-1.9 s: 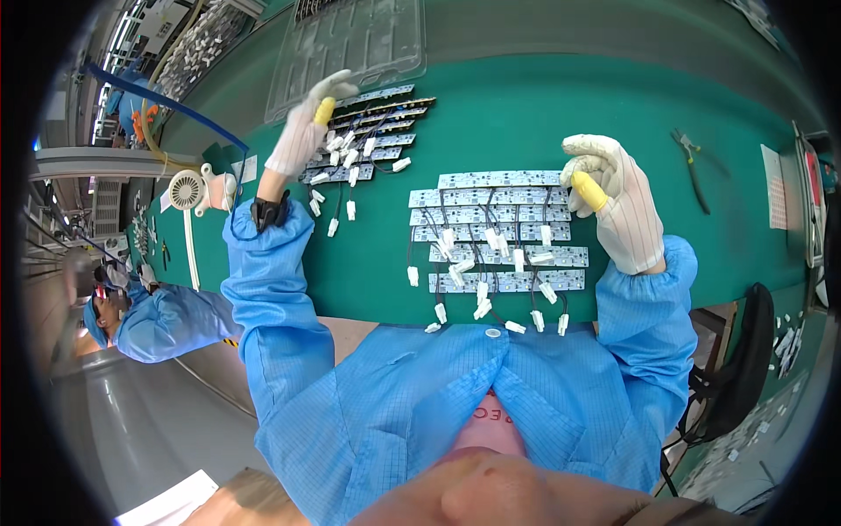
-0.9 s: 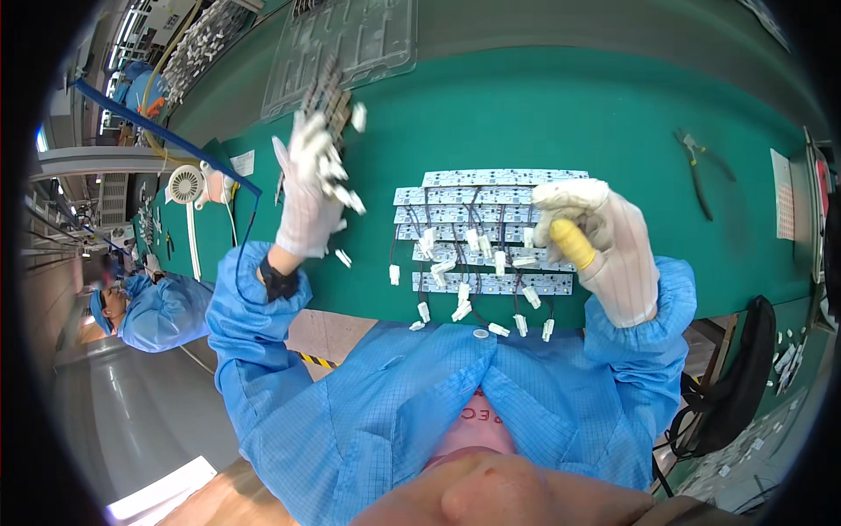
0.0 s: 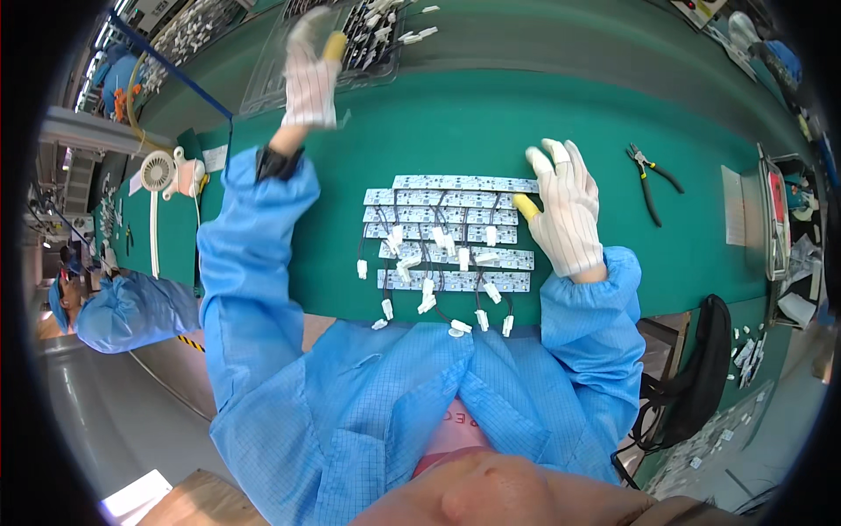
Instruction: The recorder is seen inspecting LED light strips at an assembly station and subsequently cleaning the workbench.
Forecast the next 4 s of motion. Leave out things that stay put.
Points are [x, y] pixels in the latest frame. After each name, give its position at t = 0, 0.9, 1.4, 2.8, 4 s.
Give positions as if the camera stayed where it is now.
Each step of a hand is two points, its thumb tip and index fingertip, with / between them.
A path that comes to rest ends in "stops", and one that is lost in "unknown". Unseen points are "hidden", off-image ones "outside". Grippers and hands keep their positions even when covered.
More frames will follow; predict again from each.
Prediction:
LED strip with wire connectors: [467, 183] [471, 221] [467, 228] [438, 224] [423, 217]
left hand: [346, 47]/[321, 13] [372, 272]/[360, 218] [370, 269]/[353, 225] [321, 254]/[316, 207] [306, 223]/[313, 191]
right hand: [542, 178]/[541, 155] [534, 225]/[533, 195] [546, 230]/[542, 193] [514, 232]/[521, 196] [514, 253]/[497, 206]

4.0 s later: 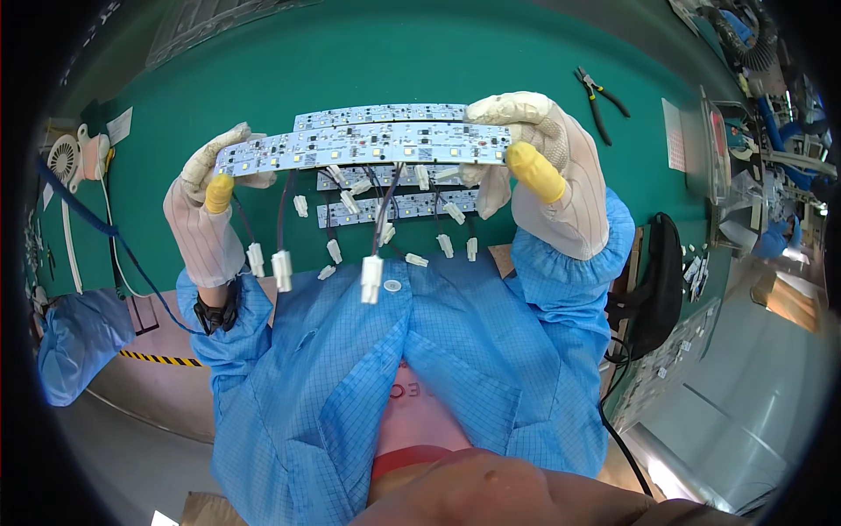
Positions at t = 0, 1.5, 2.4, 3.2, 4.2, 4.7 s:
LED strip with wire connectors: [364, 143] [352, 132] [350, 129] [357, 127] [202, 142] [202, 142]
LED strip with wire connectors: [380, 113] hidden hidden hidden [389, 111] [395, 149]
left hand: [232, 162]/[235, 127] [256, 178]/[249, 122] [238, 152]/[231, 111] [239, 161]/[241, 123] [157, 156]/[147, 128] [315, 230]/[292, 147]
right hand: [522, 154]/[476, 111] [511, 115]/[487, 91] [500, 128]/[470, 99] [493, 114]/[473, 128] [465, 134]/[463, 100] [518, 124]/[505, 92]

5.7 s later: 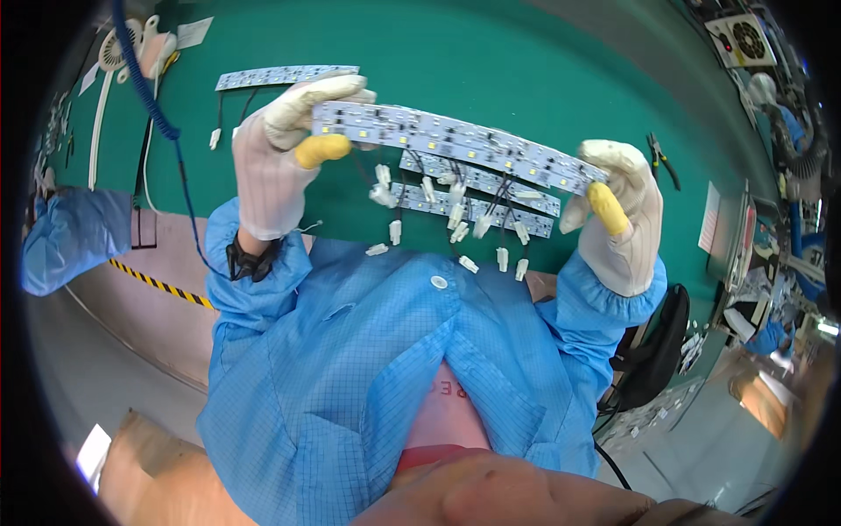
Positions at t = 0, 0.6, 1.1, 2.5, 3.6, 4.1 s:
LED strip with wire connectors: [460, 139] [484, 136] [465, 134] [466, 130] [470, 123] [471, 124]
left hand: [352, 143]/[353, 79] [333, 103]/[325, 72] [355, 133]/[351, 68] [350, 82]/[354, 57] [320, 118]/[340, 75] [332, 97]/[344, 73]
right hand: [603, 185]/[590, 143] [589, 195]/[572, 154] [611, 189]/[580, 132] [597, 205]/[563, 146] [573, 173]/[567, 157] [604, 157]/[571, 162]

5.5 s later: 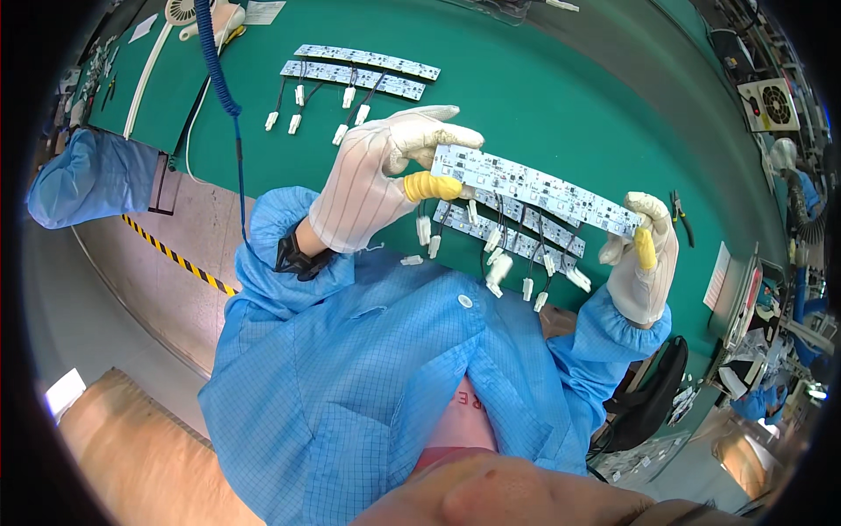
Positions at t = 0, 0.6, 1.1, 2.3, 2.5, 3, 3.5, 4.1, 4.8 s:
LED strip with wire connectors: [536, 187] [535, 180] [509, 167] [513, 164] [516, 168] [531, 201] [532, 206] [513, 169] [548, 183]
yellow and black cutting pliers: [679, 214] [679, 214] [679, 214] [679, 214] [679, 214] [616, 224] [550, 214] [659, 187] [662, 197]
left hand: [459, 198]/[465, 141] [462, 187]/[475, 121] [439, 148]/[449, 112] [433, 142]/[434, 129] [420, 161]/[434, 136] [446, 179]/[462, 160] [457, 198]/[463, 171] [398, 140]/[419, 128] [471, 166]/[478, 111]
right hand: [641, 223]/[629, 197] [647, 224]/[626, 197] [618, 228]/[595, 199] [656, 220]/[684, 196] [658, 229]/[688, 203] [611, 238]/[636, 207] [554, 243]/[588, 188] [651, 199]/[669, 190] [628, 225]/[615, 193]

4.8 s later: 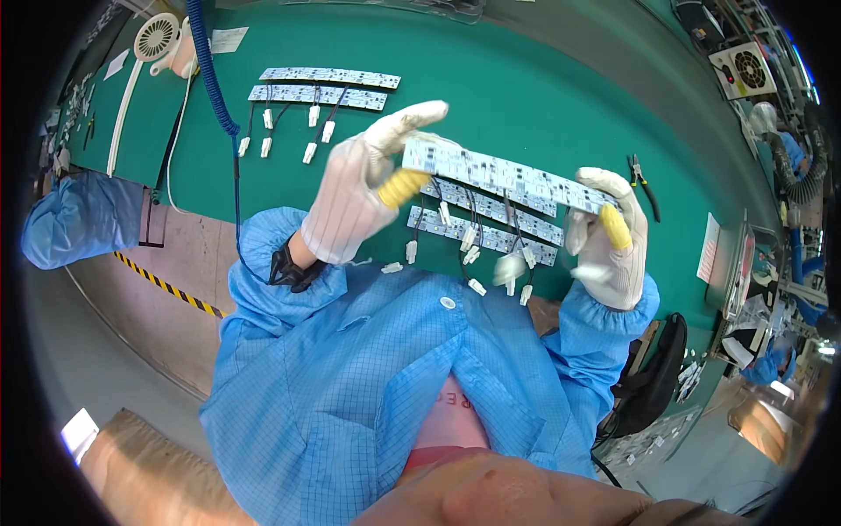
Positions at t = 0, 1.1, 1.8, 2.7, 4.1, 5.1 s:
LED strip with wire connectors: [513, 176] [505, 181] [488, 172] [480, 173] [486, 155] [483, 154]
left hand: [433, 169]/[435, 113] [420, 199]/[415, 137] [387, 162]/[391, 124] [363, 153]/[360, 101] [389, 144]/[389, 94] [391, 158]/[396, 101]
right hand: [601, 208]/[585, 177] [634, 224]/[613, 180] [626, 217]/[603, 177] [600, 223]/[590, 189] [602, 202]/[591, 169] [603, 191]/[589, 162]

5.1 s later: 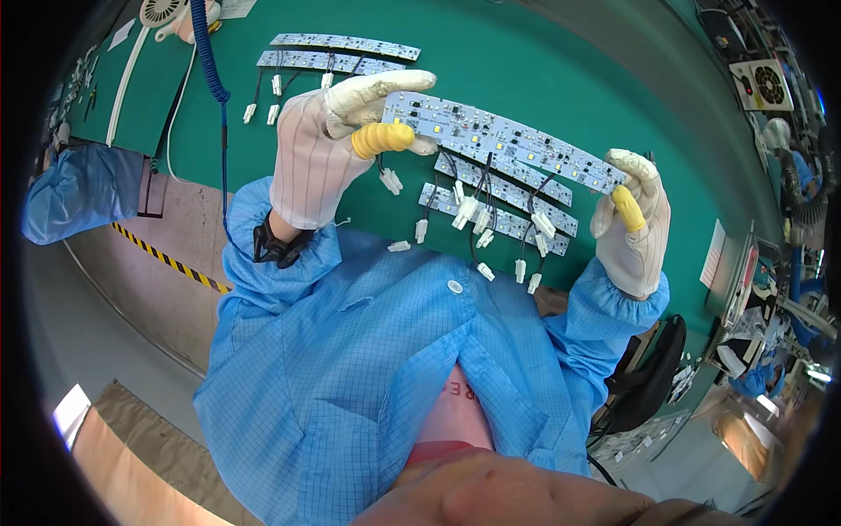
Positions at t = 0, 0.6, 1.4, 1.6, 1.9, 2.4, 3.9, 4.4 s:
LED strip with wire connectors: [510, 137] [509, 138] [505, 135] [498, 143] [514, 139] [501, 142] [505, 124] [351, 39]
left hand: [415, 132]/[423, 73] [394, 85]/[395, 58] [394, 103]/[401, 61] [394, 146]/[425, 90] [378, 136]/[396, 98] [368, 101]/[372, 73] [382, 81]/[406, 68] [285, 26]/[292, 13]
right hand: [626, 188]/[612, 156] [628, 219]/[605, 169] [626, 201]/[608, 161] [611, 168]/[596, 148] [628, 174]/[600, 172] [622, 215]/[590, 189] [621, 191]/[592, 160] [558, 205]/[567, 177]

